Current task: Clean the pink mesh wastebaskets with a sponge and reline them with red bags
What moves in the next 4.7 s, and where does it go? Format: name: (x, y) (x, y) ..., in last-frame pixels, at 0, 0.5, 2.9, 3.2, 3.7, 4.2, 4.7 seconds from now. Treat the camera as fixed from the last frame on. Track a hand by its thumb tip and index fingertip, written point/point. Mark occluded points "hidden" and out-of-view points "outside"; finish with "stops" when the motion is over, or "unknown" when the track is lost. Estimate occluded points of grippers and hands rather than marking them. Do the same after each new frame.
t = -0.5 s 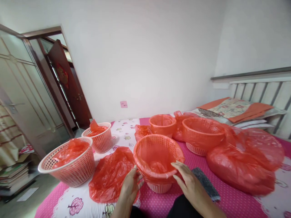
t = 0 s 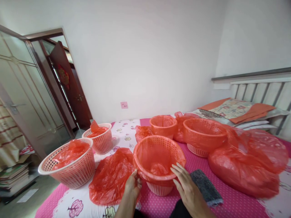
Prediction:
pink mesh wastebasket: (159, 167) (159, 166) (162, 160) (158, 161) (159, 161) (160, 160) (159, 158)
red plastic liner bag: (159, 160) (159, 160) (163, 156) (160, 158) (161, 157) (162, 156) (160, 154)
left hand: (137, 170)/(136, 173) (138, 170)/(140, 174) (173, 184)/(175, 168) (174, 178)/(171, 180) (166, 178)/(167, 169) (167, 174)/(166, 177) (174, 173)/(170, 164)

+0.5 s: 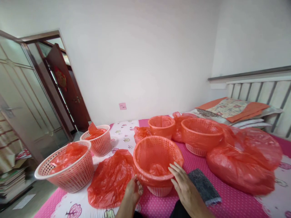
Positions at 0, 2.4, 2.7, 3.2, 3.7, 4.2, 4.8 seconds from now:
pink mesh wastebasket: (158, 167) (160, 160) (157, 161) stops
left hand: (137, 171)/(139, 175) (172, 184)/(174, 169) (172, 178)/(170, 181) (165, 179)/(166, 169) (166, 175)/(165, 178) (172, 174)/(168, 165) (157, 171)/(157, 176)

